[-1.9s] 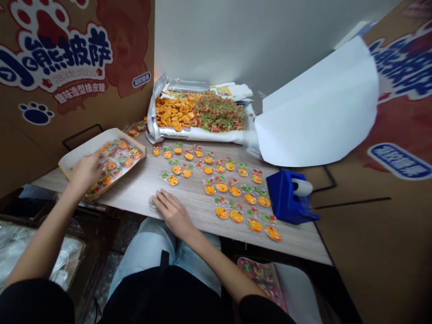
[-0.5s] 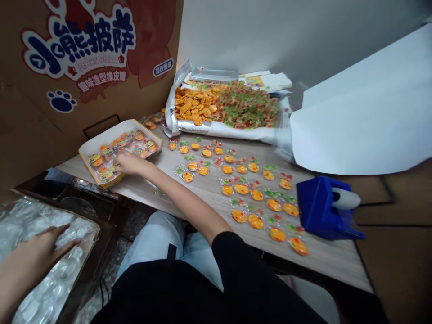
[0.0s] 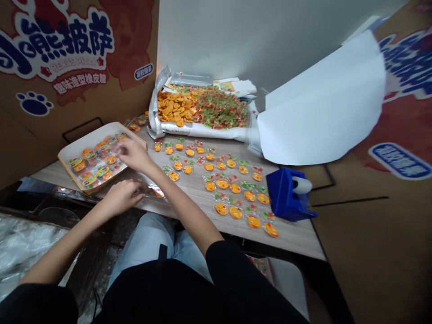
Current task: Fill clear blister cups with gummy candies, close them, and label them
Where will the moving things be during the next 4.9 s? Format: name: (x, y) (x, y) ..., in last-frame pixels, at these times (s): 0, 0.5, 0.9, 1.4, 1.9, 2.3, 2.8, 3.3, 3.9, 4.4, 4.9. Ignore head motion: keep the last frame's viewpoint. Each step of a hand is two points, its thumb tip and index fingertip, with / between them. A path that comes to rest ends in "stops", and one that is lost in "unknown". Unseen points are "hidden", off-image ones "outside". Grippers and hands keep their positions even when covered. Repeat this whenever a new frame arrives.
clear blister cup with gummies: (171, 175) (171, 175) (171, 171) (167, 173) (158, 174) (149, 177) stops
clear blister cup with gummies: (177, 163) (177, 163) (177, 163) (177, 163) (176, 161) (172, 175) (176, 179) (174, 179) (168, 177) (174, 181) (170, 185)
left hand: (142, 193)/(143, 191) (173, 181)/(180, 170) (167, 176)/(173, 165) (167, 176)/(172, 167) (155, 179)/(155, 175) (123, 155)/(126, 147) (138, 149)/(136, 146) (172, 167)/(169, 163) (168, 185)/(168, 177) (139, 159)/(139, 157) (114, 139)/(113, 142)
right hand: (119, 155)/(117, 155) (173, 179)/(175, 172) (173, 172)/(177, 168) (175, 178)/(170, 172) (171, 168)/(171, 164) (177, 182)/(170, 172) (183, 176)/(182, 162) (174, 184)/(169, 172) (172, 192)/(169, 176) (165, 211)/(166, 182) (179, 176)/(183, 166)

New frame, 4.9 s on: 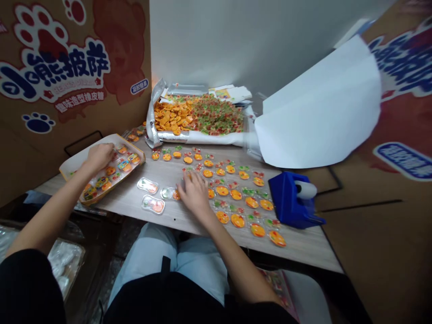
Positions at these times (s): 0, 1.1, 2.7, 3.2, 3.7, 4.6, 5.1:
clear blister cup with gummies: hidden (178, 175) (163, 180) stops
clear blister cup with gummies: (188, 157) (188, 157) (188, 159) (184, 181) (182, 180) (183, 183) (188, 183)
clear blister cup with gummies: (198, 155) (198, 155) (196, 153) (182, 170) stops
bunch of clear plastic lids: hidden hidden hidden (22, 290) (51, 235) (93, 156) (120, 166)
left hand: (114, 151)/(113, 153) (170, 177)/(171, 178) unknown
right hand: (178, 185)/(181, 175) (180, 183)/(178, 183) (185, 165)/(186, 158) (179, 182)/(178, 184) (179, 183)/(178, 174) (176, 178)/(171, 172) (131, 177)/(125, 168)

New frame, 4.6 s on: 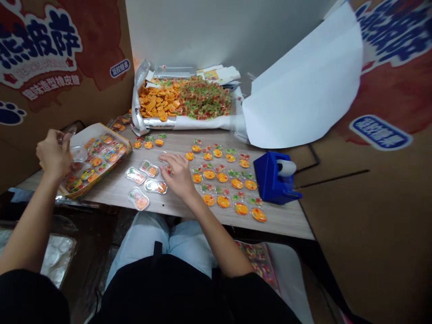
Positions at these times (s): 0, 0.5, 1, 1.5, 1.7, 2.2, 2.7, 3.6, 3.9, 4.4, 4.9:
bunch of clear plastic lids: (73, 148) (99, 157) (129, 167) (135, 163) (135, 161) (130, 154) (126, 156) (140, 159) (148, 161) hidden hidden
left hand: (68, 135)/(66, 136) (92, 136)/(92, 141) (112, 147)/(122, 152) (130, 153)/(139, 155) (129, 150)/(139, 154) (121, 145)/(129, 146) (123, 147)/(129, 151) (156, 161)/(148, 162) (160, 173)/(160, 165) (149, 180)/(155, 161) (151, 185)/(155, 174)
right hand: (161, 165)/(156, 160) (111, 167)/(106, 158) (131, 173)/(132, 164) (146, 174)/(149, 173) (148, 175)/(154, 173) (189, 184)/(188, 175) (179, 177)/(169, 171) (168, 188)/(166, 170) (165, 172)/(157, 168) (166, 163)/(165, 158) (167, 158)/(163, 151)

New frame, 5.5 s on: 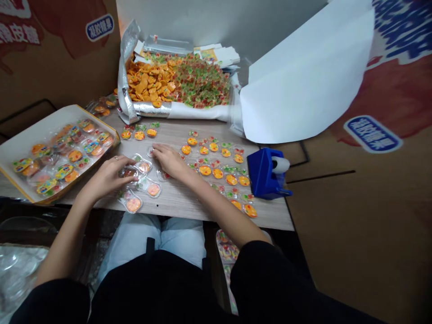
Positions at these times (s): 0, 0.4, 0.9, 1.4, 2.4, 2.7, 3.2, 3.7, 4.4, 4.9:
clear blister cup with gummies: (185, 149) (183, 151) (180, 153) (181, 148) (177, 138) stops
clear blister cup with gummies: hidden hidden (191, 173) (191, 173) (191, 171) (180, 164) (178, 157) (178, 158) (181, 156) (181, 154)
left hand: (139, 177)/(136, 166) (143, 172)/(138, 163) (147, 165)/(139, 162) (178, 152)/(174, 144) (164, 156)/(167, 145) (139, 178)/(149, 169) (175, 149)/(173, 155) (172, 166)/(174, 160) (173, 162)/(176, 157) (171, 161)/(173, 155)
right hand: (158, 157)/(149, 156) (159, 158)/(153, 156) (187, 153)/(178, 151) (191, 146)/(178, 139) (189, 174)/(190, 169) (190, 169)/(177, 162) (180, 162)/(173, 149) (180, 167)/(177, 165) (186, 162)/(182, 159) (188, 158)/(179, 158)

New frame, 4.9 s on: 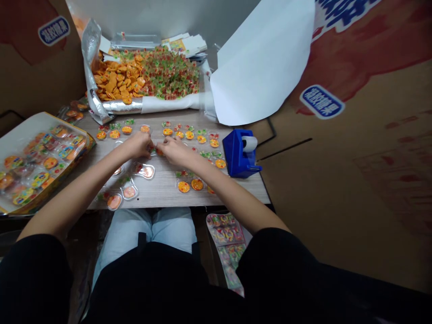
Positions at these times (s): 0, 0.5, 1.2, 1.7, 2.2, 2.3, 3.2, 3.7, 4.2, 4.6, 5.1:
clear blister cup with gummies: (184, 184) (184, 184) (184, 184) (184, 184) (180, 181) (180, 181) (174, 177) (171, 178) stops
left hand: (149, 157)/(152, 151) (145, 155)/(148, 156) (52, 149)/(41, 134) (23, 151)/(30, 147) (75, 141)/(77, 138) (129, 154)/(130, 147) (145, 142)/(143, 136) (145, 135)/(143, 129) (145, 137)/(143, 131) (141, 154)/(138, 149) (140, 167)/(137, 162)
right hand: (164, 152)/(157, 153) (159, 155)/(155, 153) (168, 160)/(160, 155) (183, 179)/(177, 171) (157, 190)/(155, 178) (149, 197)/(151, 177) (171, 184)/(173, 176) (174, 183)/(171, 175) (171, 186)/(164, 170) (174, 185)/(167, 169) (174, 186)/(162, 173)

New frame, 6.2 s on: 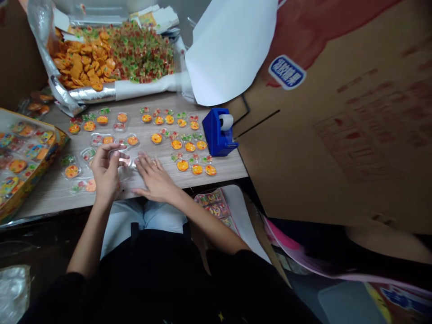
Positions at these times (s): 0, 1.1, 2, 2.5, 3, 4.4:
clear blister cup with gummies: (138, 167) (128, 169) stops
clear blister cup with gummies: (181, 163) (162, 167) (146, 165) (144, 158) (144, 158) hidden
clear blister cup with gummies: (196, 167) (196, 167) (196, 167) (194, 165) (162, 168) (169, 167)
left hand: (121, 150)/(118, 147) (157, 168)/(159, 157) (104, 163)/(106, 150) (49, 149)/(33, 147) unknown
right hand: (131, 188)/(133, 160) (164, 172)/(157, 163) (143, 183)/(147, 157) (184, 170)/(191, 156) (160, 173)/(155, 151) (174, 174)/(169, 171)

